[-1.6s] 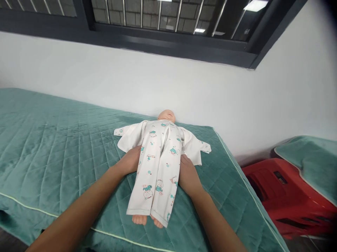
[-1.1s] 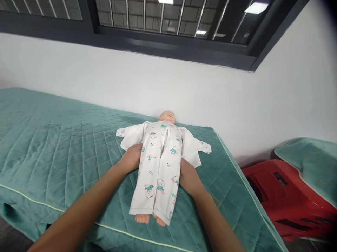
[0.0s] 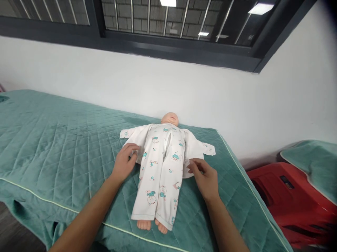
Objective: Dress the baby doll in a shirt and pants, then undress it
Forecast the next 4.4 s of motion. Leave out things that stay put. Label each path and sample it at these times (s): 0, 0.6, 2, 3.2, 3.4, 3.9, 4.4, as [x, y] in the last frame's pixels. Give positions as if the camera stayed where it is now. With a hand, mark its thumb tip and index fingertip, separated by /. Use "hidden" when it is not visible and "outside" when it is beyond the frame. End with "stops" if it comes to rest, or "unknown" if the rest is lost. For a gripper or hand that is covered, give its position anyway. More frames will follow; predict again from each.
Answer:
white printed baby shirt: [166, 139] [167, 140] [166, 145] [169, 148] stops
left hand: [135, 153]/[139, 151] [128, 146]/[126, 147] [157, 133]/[160, 137] [170, 121]/[171, 123] stops
right hand: [192, 162]/[190, 162] [208, 159]/[205, 161] [172, 123]/[175, 129] [176, 126]/[174, 126] [175, 125]/[174, 125] [174, 124]/[171, 123] [169, 126]/[170, 124]

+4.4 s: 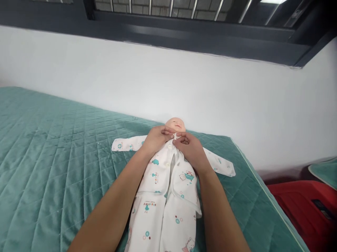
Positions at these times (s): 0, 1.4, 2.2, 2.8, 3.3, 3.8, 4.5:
left hand: [175, 136]/[176, 133] [171, 136]/[176, 136] [172, 136]/[175, 134] [174, 137]/[175, 141] [172, 149]/[171, 151] [178, 151]/[176, 152] [177, 153]/[172, 149]
right hand: [175, 140]/[175, 135] [174, 142]/[175, 134] [175, 141]/[177, 134] [180, 143]/[184, 149] [178, 157]/[184, 159] [183, 156]/[182, 155] [175, 155]/[175, 151]

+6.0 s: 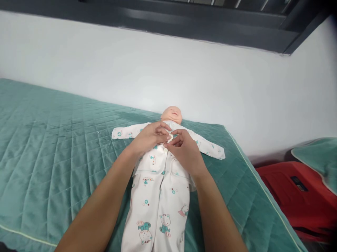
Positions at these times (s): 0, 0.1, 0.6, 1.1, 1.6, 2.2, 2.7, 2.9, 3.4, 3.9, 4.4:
left hand: [172, 137]/[171, 131] [170, 137]/[171, 132] [167, 138]/[170, 134] [168, 139]/[170, 134] [166, 128]/[165, 126] [168, 150]/[167, 149] [172, 149]/[171, 149] [171, 150]/[170, 149] [168, 149]/[167, 150] [172, 146]/[167, 149] [173, 148]/[167, 146]
right hand: [166, 143]/[171, 135] [166, 143]/[171, 134] [167, 144]/[171, 134] [169, 142]/[170, 137] [170, 142]/[170, 134] [175, 150]/[182, 154] [174, 147]/[175, 150] [173, 147]/[173, 148] stops

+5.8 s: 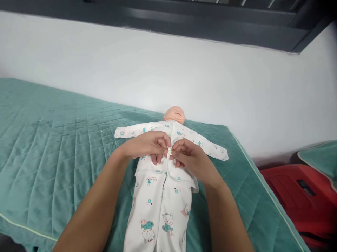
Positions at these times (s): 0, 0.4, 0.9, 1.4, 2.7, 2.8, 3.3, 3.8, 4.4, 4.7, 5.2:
white printed baby shirt: [170, 150] [170, 150] [170, 149] [170, 149] [170, 149] [170, 149] [170, 147] [170, 147] [166, 157] stops
left hand: [169, 154]/[170, 149] [169, 156]/[169, 150] [165, 132]/[165, 133] [172, 133]/[177, 128] [176, 132]/[177, 122] [176, 132]/[177, 122] [151, 130]/[154, 124] [123, 139]/[123, 129] [140, 177]/[144, 166] [158, 172]/[162, 165] [155, 179]/[163, 175]
right hand: [173, 152]/[173, 150] [173, 151]/[173, 150] [187, 140]/[188, 142] [178, 141]/[176, 132] [177, 130]/[174, 123] [177, 129]/[173, 122] [190, 136]/[187, 129] [214, 158]/[219, 150] [183, 183]/[181, 173] [181, 171]/[176, 170] [173, 187]/[164, 177]

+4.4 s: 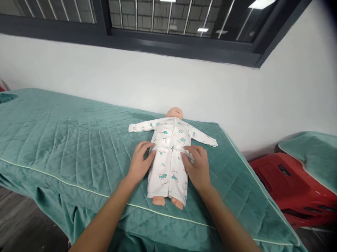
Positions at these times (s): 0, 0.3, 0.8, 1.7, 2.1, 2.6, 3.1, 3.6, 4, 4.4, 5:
left hand: [154, 151]/[157, 145] [167, 148]/[169, 144] [166, 150]/[170, 149] [159, 149]/[160, 152] [158, 148]/[157, 153] [151, 153]/[156, 146] [150, 154]/[155, 148] [140, 196]/[147, 189] [151, 195]/[152, 194] [148, 201]/[149, 200] [167, 201]/[175, 193]
right hand: [184, 154]/[183, 148] [183, 144]/[179, 144] [178, 156]/[171, 151] [181, 153]/[178, 146] [172, 136]/[173, 127] [172, 152]/[169, 148] [172, 154]/[167, 153] [172, 204]/[169, 199] [166, 196]/[162, 191] [172, 207]/[166, 207] [185, 206]/[184, 196]

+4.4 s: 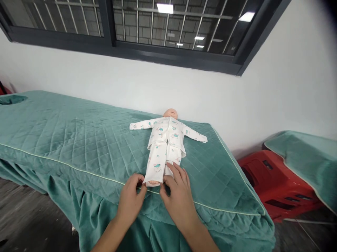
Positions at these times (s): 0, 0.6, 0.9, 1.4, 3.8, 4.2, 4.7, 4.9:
white printed baby shirt: [168, 132] [168, 132] [168, 132] [168, 132] [171, 122] [171, 125] stops
white printed baby pants: [164, 162] [165, 161] [166, 161] [167, 162] [171, 159] stops
left hand: [146, 181]/[147, 182] [162, 180]/[168, 174] [164, 177]/[167, 175] [163, 179]/[166, 179] [158, 119]/[159, 121] [145, 118]/[146, 117] [135, 117]/[136, 116] [136, 118]/[136, 117]
right hand: [165, 183]/[161, 183] [177, 185]/[176, 177] [174, 182]/[174, 183] [180, 188]/[178, 188] [184, 125]/[180, 126] [190, 127]/[190, 127] [201, 131]/[203, 129] [203, 133]/[205, 131]

